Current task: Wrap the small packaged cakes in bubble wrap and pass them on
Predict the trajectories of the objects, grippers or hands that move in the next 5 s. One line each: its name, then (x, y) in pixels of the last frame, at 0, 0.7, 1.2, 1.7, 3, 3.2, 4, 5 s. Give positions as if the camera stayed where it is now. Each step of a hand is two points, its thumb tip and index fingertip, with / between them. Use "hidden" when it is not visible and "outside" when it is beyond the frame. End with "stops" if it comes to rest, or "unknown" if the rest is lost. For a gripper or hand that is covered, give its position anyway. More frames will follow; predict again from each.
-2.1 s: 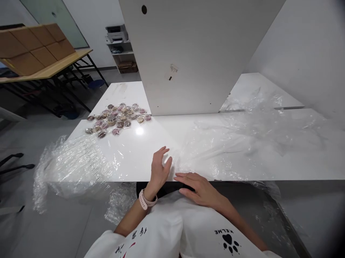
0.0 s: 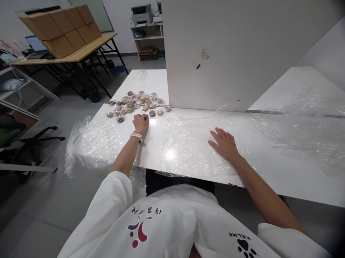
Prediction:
clear bubble wrap sheet: (193, 145) (193, 145) (193, 145) (204, 147) (205, 151) (206, 153) (203, 154) (206, 147)
round purple packaged cake: hidden (187, 140) (193, 155) (189, 159) (186, 159) (187, 161) (186, 154) (187, 146)
rectangular brown packaged cake: hidden (196, 137) (209, 154) (207, 159) (203, 160) (204, 161) (201, 157) (201, 148)
left hand: (147, 119)/(147, 119) (187, 139)/(196, 139) (191, 179)/(195, 161) (174, 168)/(174, 169) (184, 153)/(181, 152) (188, 165)/(188, 157) (181, 147)/(181, 147) (178, 146)/(184, 138)
right hand: (210, 142)/(210, 132) (211, 141)/(211, 132) (212, 164)/(210, 152) (222, 175)/(219, 177) (210, 157)/(211, 156) (209, 165)/(208, 157) (209, 154)/(210, 154) (204, 141)/(202, 145)

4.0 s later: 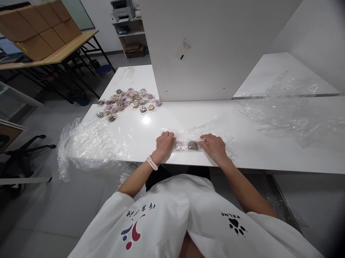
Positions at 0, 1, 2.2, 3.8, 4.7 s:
clear bubble wrap sheet: (194, 142) (196, 135) (195, 152) (273, 90) (239, 88)
clear bubble wrap sheet: hidden hidden (291, 112) (291, 112) (310, 113)
round purple packaged cake: (179, 145) (179, 136) hidden hidden hidden
rectangular brown packaged cake: (192, 145) (192, 137) hidden hidden hidden
left hand: (173, 138)/(173, 138) (171, 137)/(175, 129) (195, 154)/(193, 155) (174, 150)/(175, 143) (175, 150)/(176, 143)
right hand: (200, 141)/(201, 141) (194, 130)/(193, 134) (198, 133)/(192, 135) (279, 91)/(276, 90) (275, 100)/(269, 98)

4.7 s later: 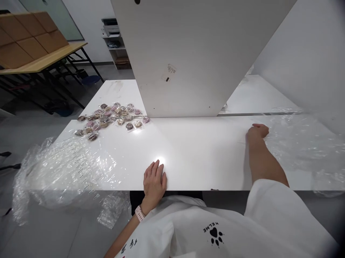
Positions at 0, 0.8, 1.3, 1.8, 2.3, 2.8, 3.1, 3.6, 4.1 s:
clear bubble wrap sheet: (288, 140) (181, 182) (164, 167) (175, 171) (173, 166) (173, 160) (173, 160) (173, 160) (178, 159)
round pink packaged cake: hidden hidden (126, 128) (126, 128) (126, 128) (148, 145) (162, 155) (187, 174) (183, 175)
left hand: (163, 174)/(164, 165) (150, 163)/(153, 157) (130, 162)/(126, 152) (155, 171)/(147, 156) (152, 155)/(149, 146) (133, 134)/(135, 129) (133, 136)/(142, 129) (183, 199)/(189, 175) (133, 190)/(137, 187)
right hand: (256, 121)/(251, 117) (161, 249)/(145, 234) (201, 155)/(199, 154) unknown

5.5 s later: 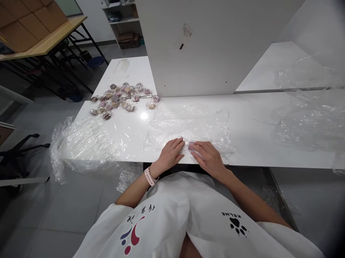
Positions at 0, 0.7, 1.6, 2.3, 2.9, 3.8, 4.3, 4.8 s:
clear bubble wrap sheet: (189, 130) (187, 132) (186, 136) (185, 134) (186, 131) (182, 135) (190, 148) (219, 114)
round dark packaged cake: hidden (180, 142) (180, 142) (181, 135) (181, 129) hidden hidden hidden
round pink packaged cake: (191, 146) (193, 141) (193, 143) (192, 135) (195, 133) hidden hidden hidden
left hand: (183, 154)/(187, 142) (176, 139)/(172, 141) (179, 139)/(179, 138) (175, 135)/(175, 132) (175, 131)/(176, 125) (182, 137)/(184, 130) (191, 146)/(187, 143) (168, 150)/(170, 144)
right hand: (196, 151)/(191, 144) (192, 138)/(194, 138) (198, 141)/(198, 143) (194, 135)/(191, 135) (191, 132)/(193, 132) (199, 134)/(184, 140) (194, 144)/(185, 142) unknown

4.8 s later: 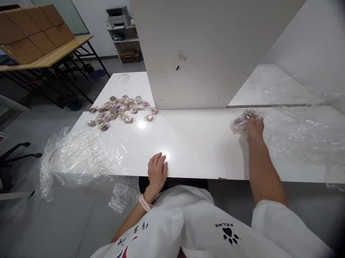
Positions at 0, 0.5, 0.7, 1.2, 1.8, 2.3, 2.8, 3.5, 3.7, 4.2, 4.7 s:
clear bubble wrap sheet: (214, 128) (232, 105) (234, 104) (234, 104) (234, 104) (234, 104) (234, 104) hidden hidden hidden hidden
clear bubble wrap sheet: (302, 136) (302, 136) (302, 136) (279, 144) (235, 151) (217, 141) (207, 142) (208, 164) (205, 165) (202, 165) (188, 156)
left hand: (165, 163)/(167, 157) (166, 162)/(169, 157) (166, 162)/(168, 156) (167, 162)/(169, 157) (191, 157)/(196, 148) (157, 152)/(161, 152) (146, 157)/(149, 153) (162, 146)/(158, 144) (157, 153)/(156, 156) (161, 151)/(159, 149) (148, 131)/(149, 133)

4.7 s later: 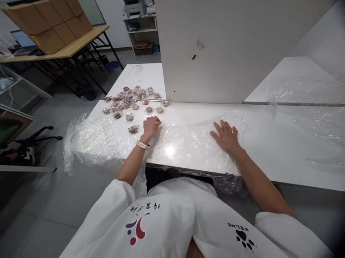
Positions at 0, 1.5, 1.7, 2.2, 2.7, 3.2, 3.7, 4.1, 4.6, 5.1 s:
clear bubble wrap sheet: (197, 147) (203, 138) (203, 138) (203, 138) (208, 138) (203, 138) (202, 135) (204, 132) (204, 134) (209, 141)
round yellow packaged cake: (160, 110) hidden hidden hidden (197, 143) (196, 145) (196, 145) (196, 145) (196, 142) (195, 149)
rectangular brown packaged cake: (133, 129) hidden (200, 142) (207, 145) (210, 150) (210, 150) (210, 150) (210, 150) (208, 147) (208, 153)
left hand: (158, 121)/(159, 122) (204, 151)/(207, 143) (198, 153)/(200, 136) (204, 149)/(209, 141) (203, 173)/(205, 152) (176, 160)/(177, 163) (183, 140)/(184, 142) (186, 132)/(186, 134) (190, 142)/(195, 140) (172, 137)/(177, 136)
right hand: (213, 132)/(215, 123) (214, 122)/(218, 116) (217, 121)/(223, 113) (248, 159)/(253, 156) (252, 163)/(249, 157) (224, 171)/(220, 171) (223, 158)/(218, 158) (218, 146)/(214, 140) (208, 152)/(205, 142) (210, 148)/(210, 148)

